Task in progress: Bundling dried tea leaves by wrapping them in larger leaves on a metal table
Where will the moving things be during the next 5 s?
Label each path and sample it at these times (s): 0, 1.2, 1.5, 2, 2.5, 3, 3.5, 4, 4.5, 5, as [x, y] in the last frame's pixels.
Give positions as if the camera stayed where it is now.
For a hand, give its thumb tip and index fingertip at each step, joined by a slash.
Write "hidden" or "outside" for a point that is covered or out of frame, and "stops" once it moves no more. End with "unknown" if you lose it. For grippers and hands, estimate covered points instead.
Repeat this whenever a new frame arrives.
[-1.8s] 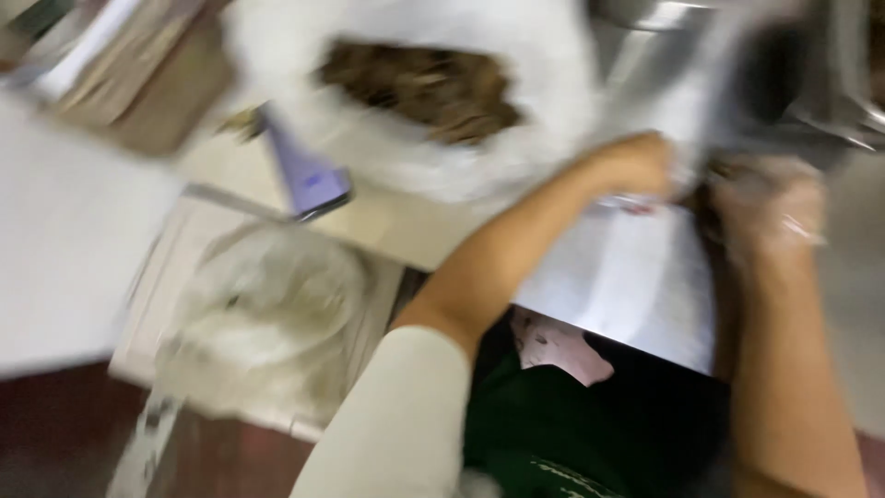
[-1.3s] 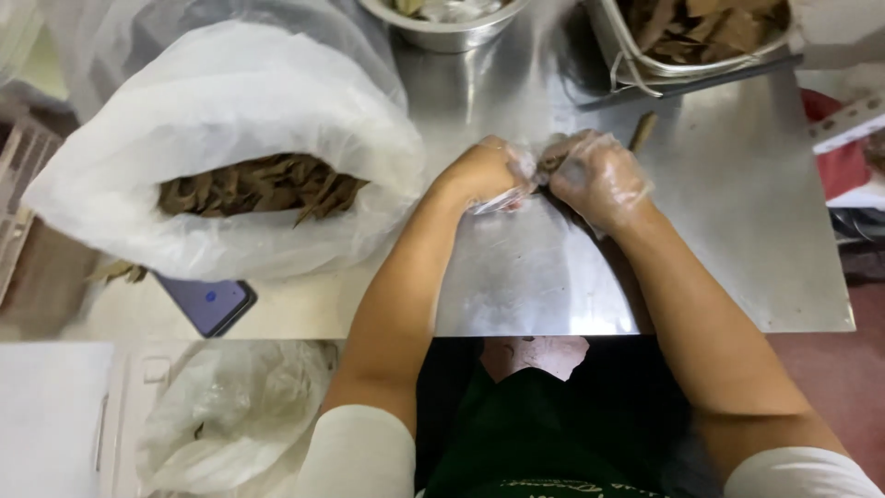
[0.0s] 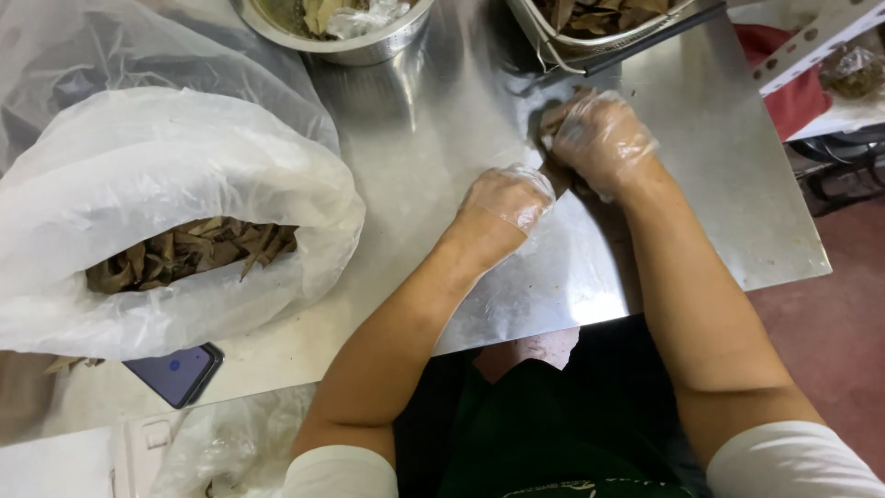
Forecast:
crumpled brown cloth-like wad: [557, 145] [607, 232] [622, 228] [645, 243] [645, 187] [596, 179] [582, 181] [582, 186] [584, 194] [585, 194]
narrow curled dried leaf: [590, 114] [590, 114] [590, 114] [562, 142] [533, 170] hidden hidden hidden [537, 165] [531, 149]
left hand: [540, 195]/[539, 213] outside outside/[516, 0] [611, 123]/[620, 118] [529, 166]/[519, 160] [528, 148]/[520, 148] [539, 163]/[535, 151] [541, 167]/[527, 154] [531, 158]/[522, 164] [526, 138]/[518, 153]
right hand: [541, 159]/[536, 146] [589, 230]/[545, 228] [597, 235]/[558, 233] [622, 265]/[587, 259] [630, 169]/[595, 152] [568, 143]/[561, 104] [551, 140]/[559, 135] [551, 153]/[558, 151] [546, 151]/[555, 164] [544, 149]/[557, 164]

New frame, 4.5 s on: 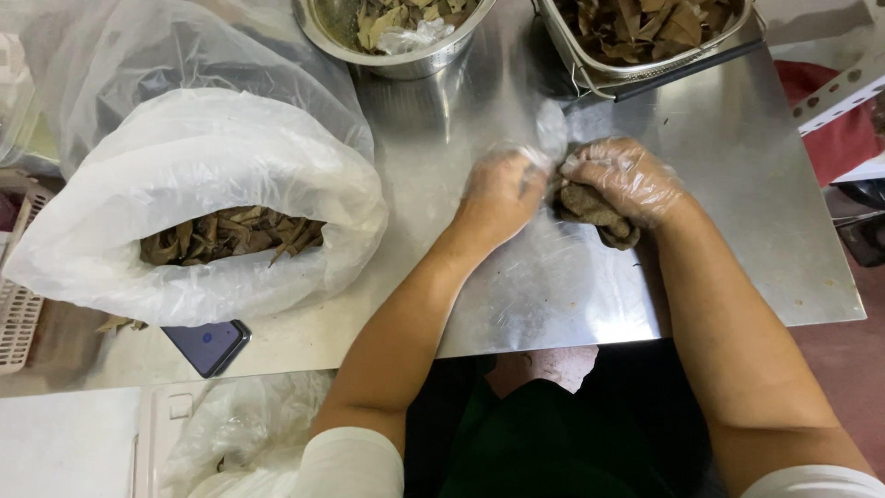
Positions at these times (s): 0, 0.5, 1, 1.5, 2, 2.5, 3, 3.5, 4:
crumpled brown cloth-like wad: [596, 210] [596, 210] [598, 206] [552, 197] [551, 199] [570, 202] [578, 195] [578, 198] [557, 162]
narrow curled dried leaf: [553, 180] [550, 164] [549, 165] [532, 174] [535, 167] [551, 165] [554, 162] [554, 154] [539, 159]
left hand: [546, 171]/[537, 177] [542, 152]/[534, 166] [532, 172]/[534, 177] [527, 184]/[524, 197] [524, 183]/[523, 194] [535, 180]/[537, 184] [535, 177]/[540, 182] [547, 189]/[551, 197] [532, 205]/[537, 204]
right hand: [561, 166]/[570, 179] [559, 164]/[571, 179] [570, 161]/[582, 173] [513, 199]/[527, 165] [538, 183]/[539, 161] [552, 178]/[554, 159] [564, 171]/[564, 154] [562, 170]/[571, 151] [570, 165]/[564, 146]

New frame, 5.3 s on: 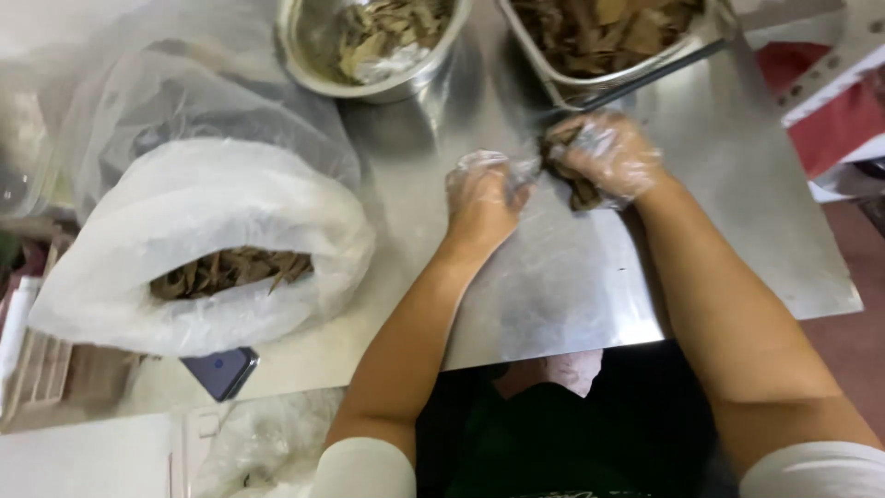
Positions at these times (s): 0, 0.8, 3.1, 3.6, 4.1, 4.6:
crumpled brown cloth-like wad: [574, 177] [558, 197] [570, 195] [564, 207] [571, 216] [581, 222]
left hand: [532, 183]/[512, 173] outside [501, 157]/[507, 152] [502, 160]/[502, 147] [526, 191]/[514, 140] [519, 212]/[530, 172]
right hand: [557, 156]/[552, 143] [553, 186]/[526, 171] [544, 178]/[528, 167] [535, 176]/[539, 171] [534, 192]/[542, 190] [549, 192]/[541, 192]

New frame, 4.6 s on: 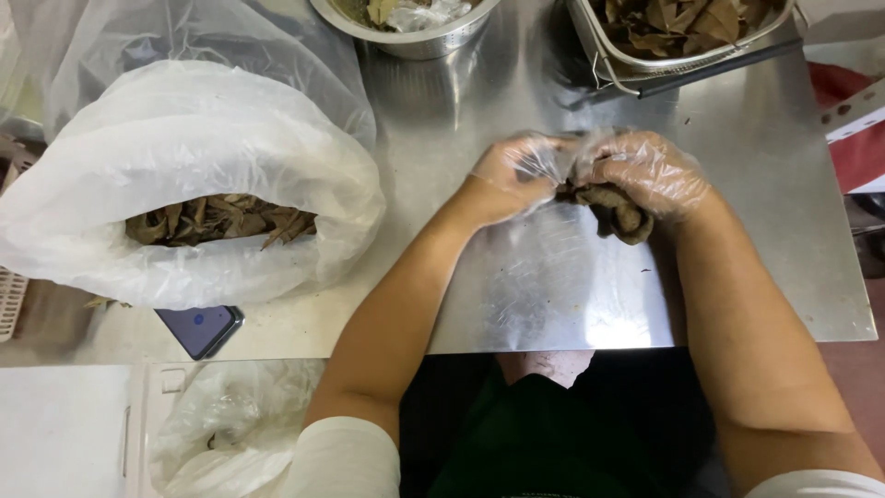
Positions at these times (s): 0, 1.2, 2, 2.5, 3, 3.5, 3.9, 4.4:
crumpled brown cloth-like wad: [613, 210] [644, 230] [544, 235] [572, 235] [588, 235] [613, 234] [629, 204] [627, 188]
broad dried brown leaf: hidden [519, 208] [538, 190] [557, 192] [555, 174] [565, 174] [556, 183] [562, 185]
left hand: [549, 191]/[569, 149] [528, 191]/[522, 182] [547, 165]/[532, 167] [526, 192]/[514, 181] [546, 277]/[556, 218] [560, 276]/[557, 220] [551, 276]/[571, 227] [562, 251]/[557, 223]
right hand: [584, 173]/[575, 173] [601, 213]/[585, 211] [548, 266]/[521, 233] [564, 222]/[547, 198] [559, 216]/[546, 198] [581, 214]/[560, 205] [608, 169]/[600, 161] [607, 169]/[606, 146]

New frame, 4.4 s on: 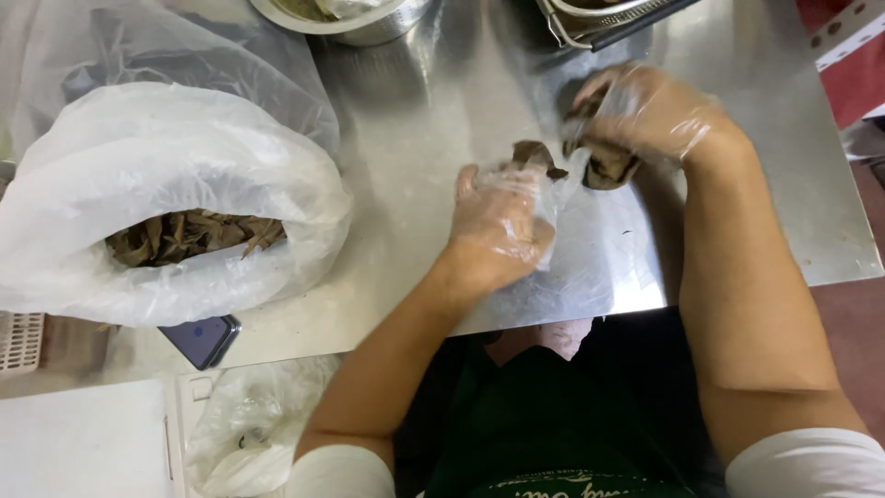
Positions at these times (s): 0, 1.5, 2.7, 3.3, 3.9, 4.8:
crumpled brown cloth-like wad: [603, 152] [588, 150] [555, 202] [566, 151] [581, 187] [567, 171]
broad dried brown leaf: [535, 158] [530, 171] [520, 178] [536, 159] [530, 154] [527, 143]
left hand: [541, 227]/[536, 197] [538, 245]/[532, 202] [528, 247]/[535, 224] [531, 213]/[529, 203] [525, 185]/[508, 160] [513, 160]/[509, 158]
right hand: [578, 134]/[577, 110] [574, 134]/[564, 105] [540, 195]/[524, 169] [560, 115]/[564, 105] [552, 180]/[524, 137] [535, 135]/[545, 131]

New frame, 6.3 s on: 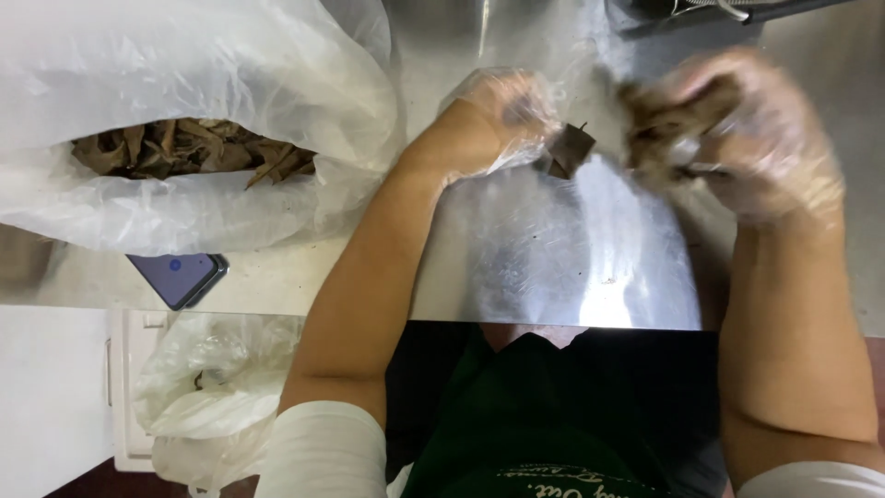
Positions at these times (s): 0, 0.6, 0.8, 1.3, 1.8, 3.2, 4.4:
crumpled brown cloth-like wad: [671, 127] [648, 205] [666, 199] [636, 208] [653, 177] [578, 147] [602, 152]
broad dried brown leaf: [570, 149] [582, 155] [590, 148] [593, 134] [590, 127] [566, 58] hidden
left hand: [559, 128]/[549, 121] [580, 130]/[573, 121] [581, 121]/[573, 117] [589, 108]/[571, 104] [569, 127]/[566, 113] [554, 127]/[552, 107] outside
right hand: [685, 151]/[666, 107] [611, 184]/[594, 146] [627, 166]/[605, 112] [589, 181]/[580, 162] [622, 132]/[637, 129] [563, 115]/[574, 99] [591, 129]/[590, 104]

